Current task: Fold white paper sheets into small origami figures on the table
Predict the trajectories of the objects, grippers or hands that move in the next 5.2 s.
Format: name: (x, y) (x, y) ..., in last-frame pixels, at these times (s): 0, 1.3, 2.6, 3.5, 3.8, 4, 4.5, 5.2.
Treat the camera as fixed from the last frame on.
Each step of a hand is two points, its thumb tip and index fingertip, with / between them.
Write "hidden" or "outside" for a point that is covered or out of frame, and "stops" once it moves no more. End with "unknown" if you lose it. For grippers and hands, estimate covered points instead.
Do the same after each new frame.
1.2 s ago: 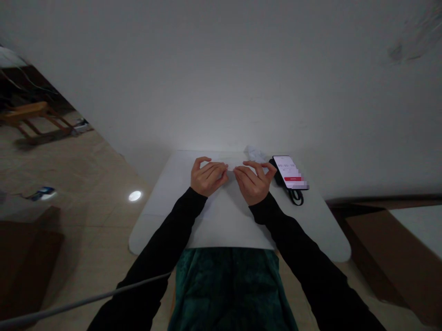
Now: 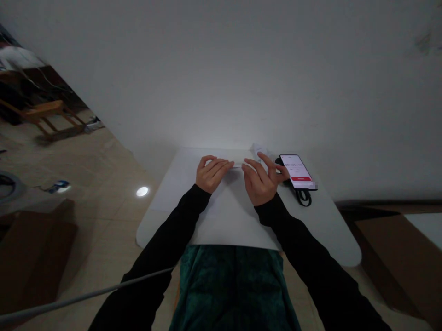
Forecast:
white paper sheet: (238, 165) (236, 167) (242, 155) (235, 160) (233, 171) (237, 174) (224, 197) (232, 206)
left hand: (228, 169)/(234, 166) (230, 168)/(234, 167) (217, 154)/(219, 159) (231, 164)/(232, 163) unknown
right hand: (247, 167)/(242, 169) (240, 169)/(236, 170) (265, 154)/(267, 156) (258, 156)/(263, 153) (260, 153)/(248, 162) (256, 159)/(254, 162) (239, 173)/(246, 177) (234, 172)/(237, 174)

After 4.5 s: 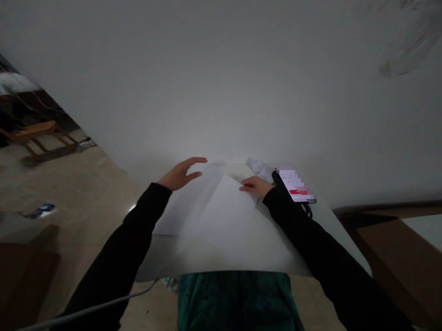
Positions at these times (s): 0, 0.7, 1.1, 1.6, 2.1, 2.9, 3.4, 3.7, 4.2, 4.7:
white paper sheet: (224, 216) (233, 225) (238, 227) (237, 228) (237, 228) (236, 231) (233, 230) (235, 231) (231, 225) (230, 221)
left hand: (199, 175)/(204, 163) (231, 190)/(231, 188) (231, 190)/(232, 189) (231, 191)/(231, 189) (231, 189)/(230, 188) (230, 194)/(231, 196) (228, 193)/(228, 196) (227, 198)/(225, 198) (225, 193)/(223, 193) (222, 188)/(217, 189)
right hand: (238, 189)/(245, 193) (233, 189)/(236, 190) (237, 186)/(237, 189) (237, 187)/(238, 191) (237, 186)/(238, 190) (237, 187)/(237, 191) (240, 189)/(241, 192) (243, 189)/(244, 192) (247, 188)/(247, 191) (252, 184)/(254, 187)

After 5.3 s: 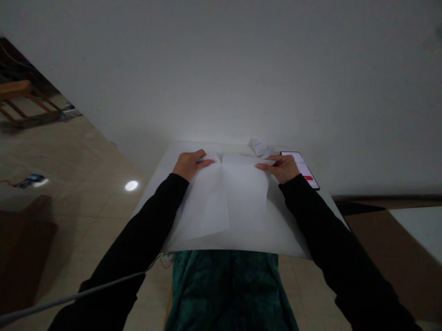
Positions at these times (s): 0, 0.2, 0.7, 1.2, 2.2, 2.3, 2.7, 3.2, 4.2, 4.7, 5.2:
white paper sheet: (231, 194) (231, 190) (240, 176) (238, 167) (238, 159) (238, 158) (239, 158) (241, 157) (246, 149) (271, 144) (259, 146)
white paper half sheet: hidden hidden hidden hidden hidden hidden hidden hidden hidden (206, 138) (197, 130)
left hand: (214, 161)/(203, 163) (212, 159)/(200, 161) (205, 152)/(208, 154) (208, 151)/(206, 155) (196, 143)/(193, 156) (196, 143)/(193, 155) (196, 143)/(194, 155) (195, 143)/(191, 157) (194, 145)/(194, 153) (201, 149)/(194, 153) (194, 145)/(191, 146)
right hand: (257, 165)/(260, 164) (259, 163)/(262, 163) (278, 150)/(282, 151) (271, 149)/(270, 153) (289, 141)/(282, 147) (290, 141)/(282, 148) (291, 141)/(284, 152) (295, 140)/(286, 151) (286, 146)/(289, 153) (300, 141)/(300, 148) (270, 154)/(276, 145)

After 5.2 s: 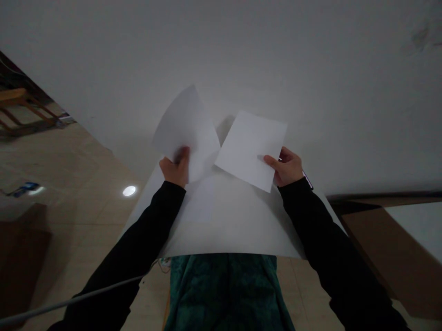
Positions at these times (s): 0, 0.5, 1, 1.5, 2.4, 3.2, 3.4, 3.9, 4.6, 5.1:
white paper sheet: (251, 150) (265, 139) (268, 137) (277, 131) (230, 164) (235, 174) (237, 188) (245, 170) (247, 166) (248, 166)
white paper half sheet: (189, 136) (207, 146) (208, 145) (191, 149) (194, 179) stops
left hand: (188, 150)/(185, 151) (189, 152)/(186, 153) (190, 150)/(186, 154) (185, 154)/(176, 150) (215, 166)/(208, 176) (198, 151)/(210, 147) (212, 164)/(222, 162) (233, 166)/(230, 167) (236, 161)/(237, 163) (238, 163)/(240, 163)
right hand: (262, 158)/(268, 148) (283, 146)/(282, 155) (287, 145)/(284, 154) (297, 142)/(295, 154) (253, 160)/(253, 153) (255, 166)/(257, 168) (251, 169)/(253, 171) (250, 165)/(254, 151) (243, 166)/(243, 164) (239, 169)/(243, 164)

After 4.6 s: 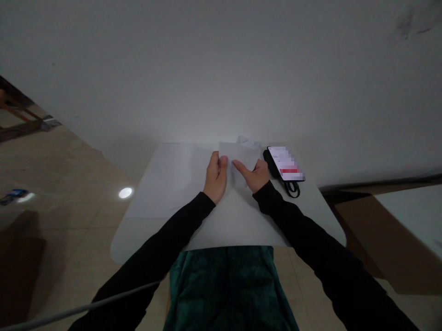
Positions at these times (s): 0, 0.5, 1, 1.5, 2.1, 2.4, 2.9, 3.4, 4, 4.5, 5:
white paper sheet: (239, 161) (240, 161) (238, 157) (237, 158) (234, 157) (232, 163) (234, 164) (236, 165) (234, 162) (230, 160) (229, 156)
left hand: (227, 156)/(228, 159) (230, 158)/(232, 158) (229, 159)/(231, 156) (230, 160)/(231, 156) (226, 158)/(226, 156) (224, 159)/(224, 159) (226, 160)/(224, 163) (226, 160)/(224, 162) (222, 158)/(221, 160) (219, 156)/(218, 158) (217, 154)/(216, 156)
right hand: (234, 162)/(236, 159) (231, 164)/(235, 159) (231, 165)/(234, 163) (228, 167)/(232, 165) (228, 168)/(231, 168) (237, 161)/(238, 166) (246, 155)/(250, 156) (254, 149)/(254, 150) (243, 156)/(243, 164) (233, 166)/(235, 170) (233, 167)/(234, 174)

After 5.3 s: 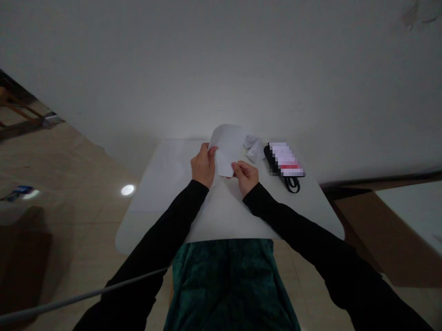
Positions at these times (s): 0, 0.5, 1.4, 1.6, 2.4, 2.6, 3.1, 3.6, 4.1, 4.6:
white paper sheet: (227, 149) (220, 146) (232, 168) (237, 163) (237, 141) (233, 143) (228, 152) (228, 160) (234, 179) (235, 174)
left hand: (214, 149)/(214, 150) (207, 147)/(208, 149) (233, 161)/(238, 147) (232, 163)/(242, 156) (205, 143)/(202, 137) (222, 151)/(217, 147) (217, 154)/(221, 145) (223, 161)/(223, 152) (223, 167)/(229, 158) (232, 167)/(234, 163)
right hand: (231, 163)/(232, 172) (227, 166)/(226, 177) (236, 163)/(237, 169) (239, 160)/(235, 159) (254, 146)/(251, 147) (250, 148)/(250, 148) (240, 160)/(238, 151) (245, 157)/(244, 158) (247, 159)/(236, 158) (246, 161)/(248, 165)

